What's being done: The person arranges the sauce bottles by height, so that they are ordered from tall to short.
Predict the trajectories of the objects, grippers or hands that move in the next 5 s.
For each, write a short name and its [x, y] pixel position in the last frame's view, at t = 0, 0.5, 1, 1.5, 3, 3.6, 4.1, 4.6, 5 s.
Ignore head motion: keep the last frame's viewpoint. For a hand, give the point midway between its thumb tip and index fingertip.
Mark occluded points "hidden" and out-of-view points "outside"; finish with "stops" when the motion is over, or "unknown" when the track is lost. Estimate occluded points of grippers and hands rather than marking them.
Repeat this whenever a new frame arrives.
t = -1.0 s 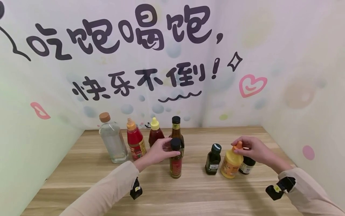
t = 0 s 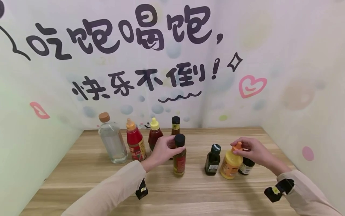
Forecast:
slim oil bottle with red label and black cap: [180, 157] [188, 155] [192, 149] [192, 144] stops
yellow squeeze bottle with orange cap: [232, 162] [231, 162] [232, 162] [232, 162] [232, 162] [232, 162] [232, 162] [234, 156] [232, 143]
left hand: [184, 143] [194, 142] [196, 136] [195, 132] stops
right hand: [231, 149] [231, 149] [231, 149] [231, 149] [231, 150] [231, 151] [231, 151] [233, 143] [231, 130]

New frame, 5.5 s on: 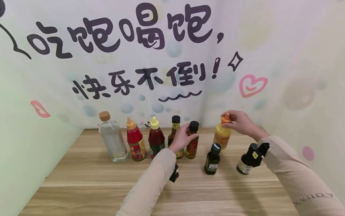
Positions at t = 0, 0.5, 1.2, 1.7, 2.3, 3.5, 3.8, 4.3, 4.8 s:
yellow squeeze bottle with orange cap: [222, 134] [211, 137] [207, 142] [208, 142] [208, 143] [210, 141] stops
left hand: [196, 131] [196, 130] [196, 130] [196, 131] [196, 130] [193, 127] [193, 127] [196, 124] [212, 132]
right hand: [222, 121] [210, 124] [205, 131] [206, 132] [207, 134] [215, 128] [224, 127] [242, 130] [251, 137]

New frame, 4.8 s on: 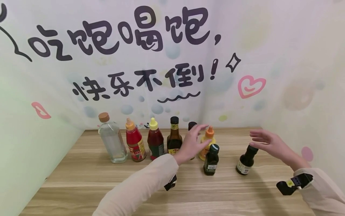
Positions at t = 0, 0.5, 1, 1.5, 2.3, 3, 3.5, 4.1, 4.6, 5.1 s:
square dark green bottle with blue-marked cap: [211, 161] [211, 161] [211, 160] [211, 161] [212, 161] [222, 156] [223, 152] stops
left hand: [210, 133] [220, 144] [216, 151] [216, 152] [217, 153] [228, 151] [229, 145] [228, 143] [229, 143] [229, 140]
right hand: [249, 138] [249, 146] [248, 148] stops

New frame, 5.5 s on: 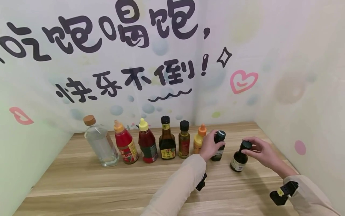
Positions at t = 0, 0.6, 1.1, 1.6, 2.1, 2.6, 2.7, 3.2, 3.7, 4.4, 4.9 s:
round dark bottle with white label: [240, 157] [240, 157] [240, 157] [240, 152] [237, 149] [232, 147] stops
right hand: [242, 146] [241, 145] [241, 144] [241, 139] [236, 136] [231, 134] stops

